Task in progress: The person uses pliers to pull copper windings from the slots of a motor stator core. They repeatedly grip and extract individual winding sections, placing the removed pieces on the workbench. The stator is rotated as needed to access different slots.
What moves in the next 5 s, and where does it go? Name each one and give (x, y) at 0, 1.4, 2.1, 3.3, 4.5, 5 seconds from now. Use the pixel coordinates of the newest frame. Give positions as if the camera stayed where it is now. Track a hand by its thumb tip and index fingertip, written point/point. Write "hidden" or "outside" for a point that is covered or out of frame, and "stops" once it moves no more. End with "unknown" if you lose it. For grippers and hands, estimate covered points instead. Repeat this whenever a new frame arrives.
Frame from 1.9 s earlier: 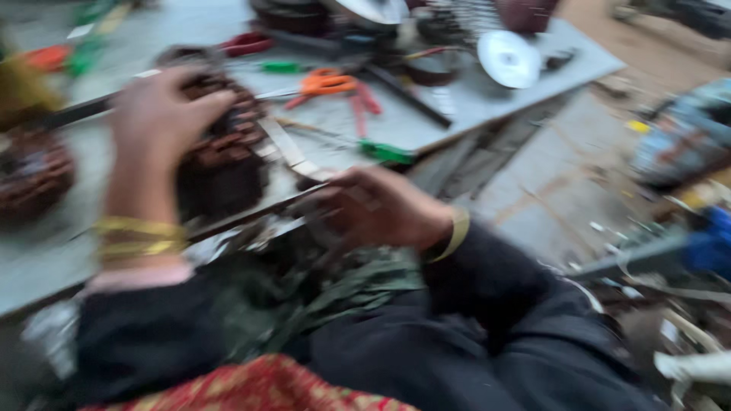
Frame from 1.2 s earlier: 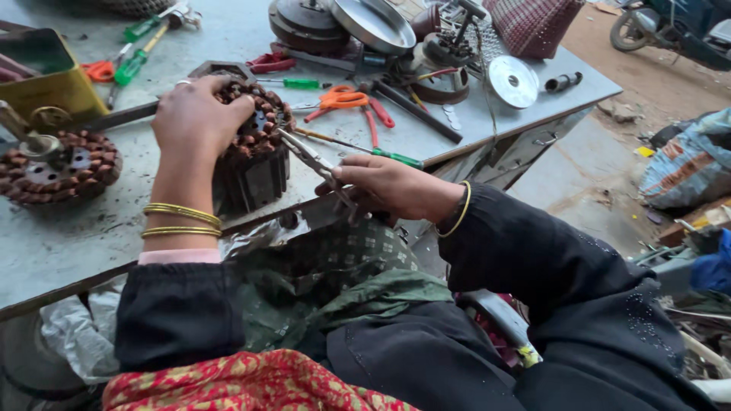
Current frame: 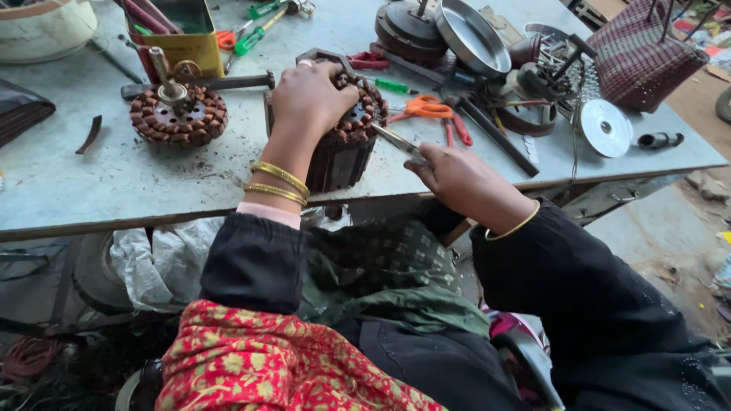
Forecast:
metal long-nose pliers: (404, 145) (387, 179) (387, 182) (398, 155) (368, 162) (396, 166)
right hand: (410, 168)/(425, 166) (395, 199)/(394, 189) (394, 203)/(390, 202) (400, 171)/(411, 166) (362, 183)/(359, 170) (411, 187)/(391, 181)

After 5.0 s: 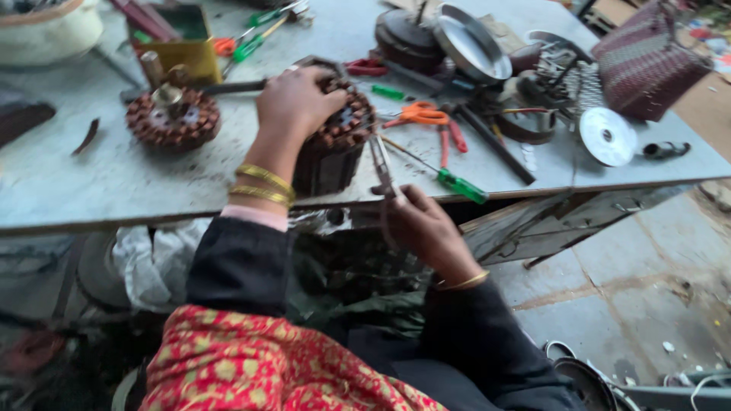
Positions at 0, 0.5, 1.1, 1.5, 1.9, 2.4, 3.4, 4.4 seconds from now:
metal long-nose pliers: (385, 176) (389, 190) (383, 222) (375, 226) (388, 231) (362, 213) (384, 156) (375, 143)
stator with cut copper windings: (332, 113) (334, 116) (327, 119) (338, 119) (342, 125) (313, 129) (328, 112) (329, 112)
left hand: (343, 99)/(327, 76) (344, 98)/(323, 76) (367, 162)/(346, 132) (362, 141)/(345, 136) (361, 111)/(330, 93) (338, 108)/(328, 91) (339, 83)/(319, 77) (339, 85)/(317, 80)
right hand: (399, 197)/(380, 191) (401, 207)/(395, 200) (394, 239)/(388, 234) (392, 244)/(381, 236) (399, 260)/(380, 240) (382, 261)/(365, 222) (407, 172)/(386, 165) (386, 156)/(392, 158)

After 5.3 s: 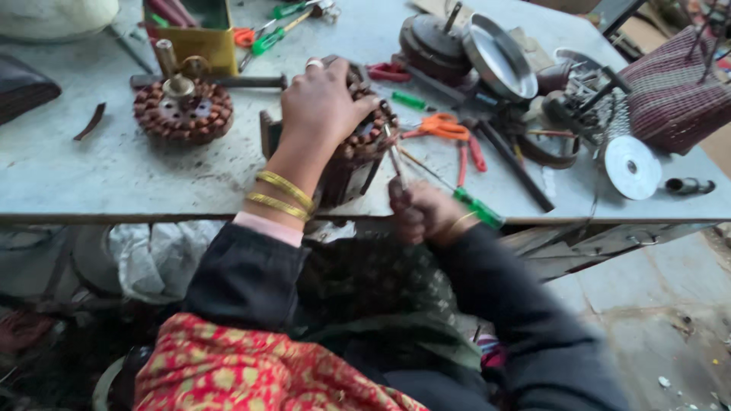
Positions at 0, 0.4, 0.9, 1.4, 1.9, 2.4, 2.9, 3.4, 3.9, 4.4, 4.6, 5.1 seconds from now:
metal long-nose pliers: (396, 166) (387, 179) (390, 165) (388, 168) (401, 161) (475, 158) (464, 148) (449, 168) (406, 173) (393, 174) (386, 164) (387, 173)
small copper winding piece: hidden hidden hidden hidden (383, 142) (449, 136) (435, 152) stops
left hand: (375, 105)/(338, 74) (377, 106)/(340, 71) (373, 105)/(336, 75) (370, 103)/(333, 76) (369, 106)/(335, 79) (371, 106)/(336, 80) (371, 107)/(335, 81) (365, 104)/(328, 77) (363, 98)/(323, 77) (366, 93)/(325, 71) (364, 95)/(323, 73) (395, 97)/(322, 62)
right hand: (408, 192)/(400, 203) (394, 197)/(377, 198) (384, 184)/(395, 189) (384, 190)/(384, 199) (417, 172)/(426, 167) (476, 174)/(480, 163) (488, 149)/(489, 146) (456, 188)/(451, 193) (410, 192)/(421, 201) (396, 193)/(396, 202) (392, 181)/(388, 185) (402, 194)/(381, 171)

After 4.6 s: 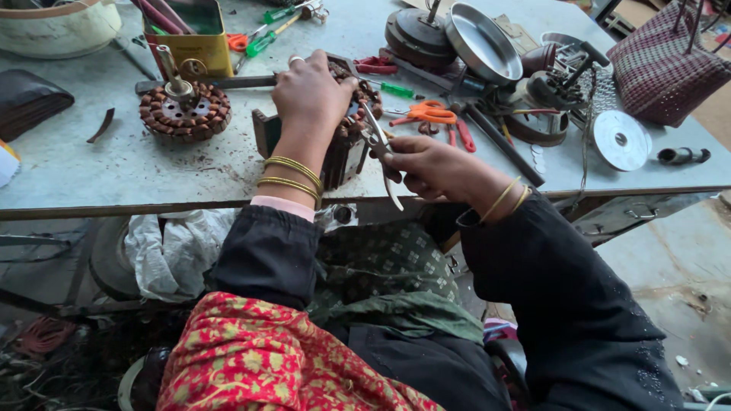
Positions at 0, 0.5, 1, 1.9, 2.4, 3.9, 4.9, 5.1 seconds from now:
metal long-nose pliers: (380, 144) (381, 152) (385, 152) (383, 153) (378, 158) (359, 165) (357, 170) (314, 274)
small copper winding piece: hidden hidden hidden hidden hidden hidden (359, 128) (292, 229)
left hand: (356, 83)/(315, 66) (383, 80)/(314, 55) (382, 102)/(326, 65) (380, 113)/(325, 67) (365, 74)/(319, 66) (354, 74)/(316, 68) stops
right hand: (387, 159)/(384, 164) (397, 170)/(376, 151) (403, 167)/(379, 148) (392, 171)/(384, 182) (379, 190)/(381, 172) (358, 184)/(342, 183) (375, 183)/(366, 204) (326, 285)/(327, 295)

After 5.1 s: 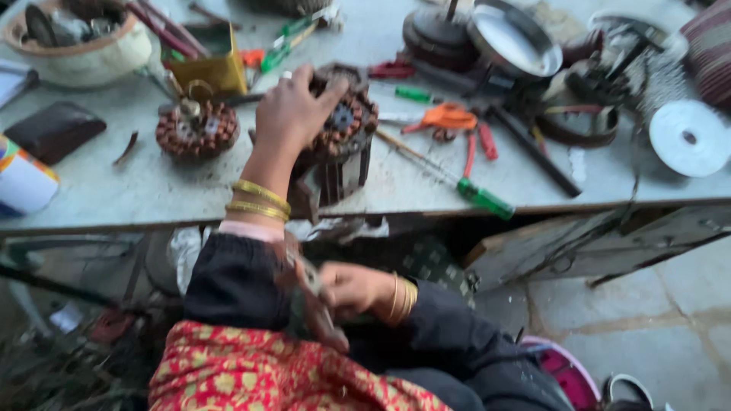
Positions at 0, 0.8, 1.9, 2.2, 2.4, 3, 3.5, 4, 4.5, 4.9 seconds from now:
metal long-nose pliers: (311, 288) (463, 135) (469, 130) (469, 127) (480, 122) (456, 170) (370, 209) (379, 195) (378, 172) (378, 167)
stator with cut copper windings: (337, 119) (336, 118) (332, 113) (334, 116) (333, 114) (324, 104) (332, 111) stops
dark ribbed motor housing: (335, 174) (335, 174) (335, 174) (335, 174) (335, 174) (313, 162) (319, 174) stops
small copper winding piece: (287, 243) (433, 133) (447, 136) (445, 138) (441, 152) stops
left hand: (346, 87)/(310, 76) (345, 83)/(314, 82) (352, 98)/(310, 74) (351, 98)/(310, 73) (351, 98)/(312, 74) (339, 85)/(286, 66) (353, 105)/(333, 74) (356, 106)/(337, 80) (353, 102)/(333, 79) (353, 101)/(330, 83)
right hand: (322, 299)/(325, 309) (487, 145)/(484, 147) (485, 132)/(490, 135) (491, 136)/(496, 136) (507, 126)/(510, 128) (464, 188)/(447, 185) (388, 254)/(363, 214) (405, 246)/(382, 204) (386, 213)/(383, 183) (379, 195)/(389, 185)

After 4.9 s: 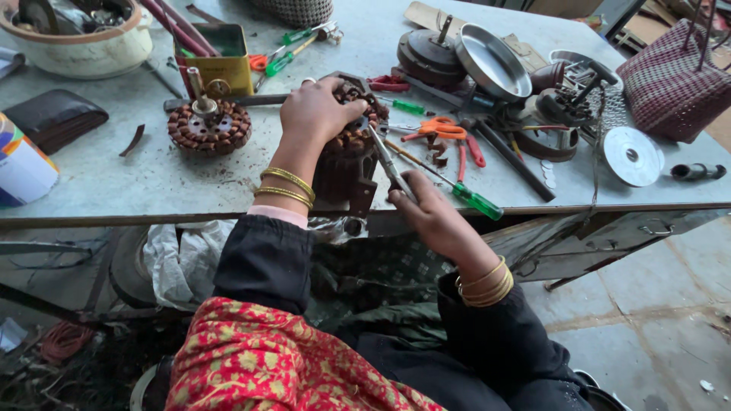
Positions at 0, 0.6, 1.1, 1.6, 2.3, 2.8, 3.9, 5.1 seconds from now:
metal long-nose pliers: (391, 169) (390, 164) (382, 176) (385, 167) (383, 180) (386, 153) (501, 120) (380, 166)
stator with cut copper windings: (345, 119) (341, 122) (340, 122) (335, 123) (333, 125) (331, 119) (342, 119) (332, 111)
left hand: (364, 108)/(342, 90) (367, 110)/(334, 87) (363, 113)/(337, 90) (353, 106)/(330, 91) (354, 116)/(328, 92) (350, 107)/(324, 86) (356, 105)/(331, 84) (343, 86)/(301, 79)
right hand: (392, 194)/(398, 186) (409, 169)/(389, 193) (410, 179)/(388, 203) (388, 189)/(399, 172) (387, 196)/(374, 211) (399, 168)/(399, 152) (508, 126)/(518, 129) (404, 182)/(388, 179)

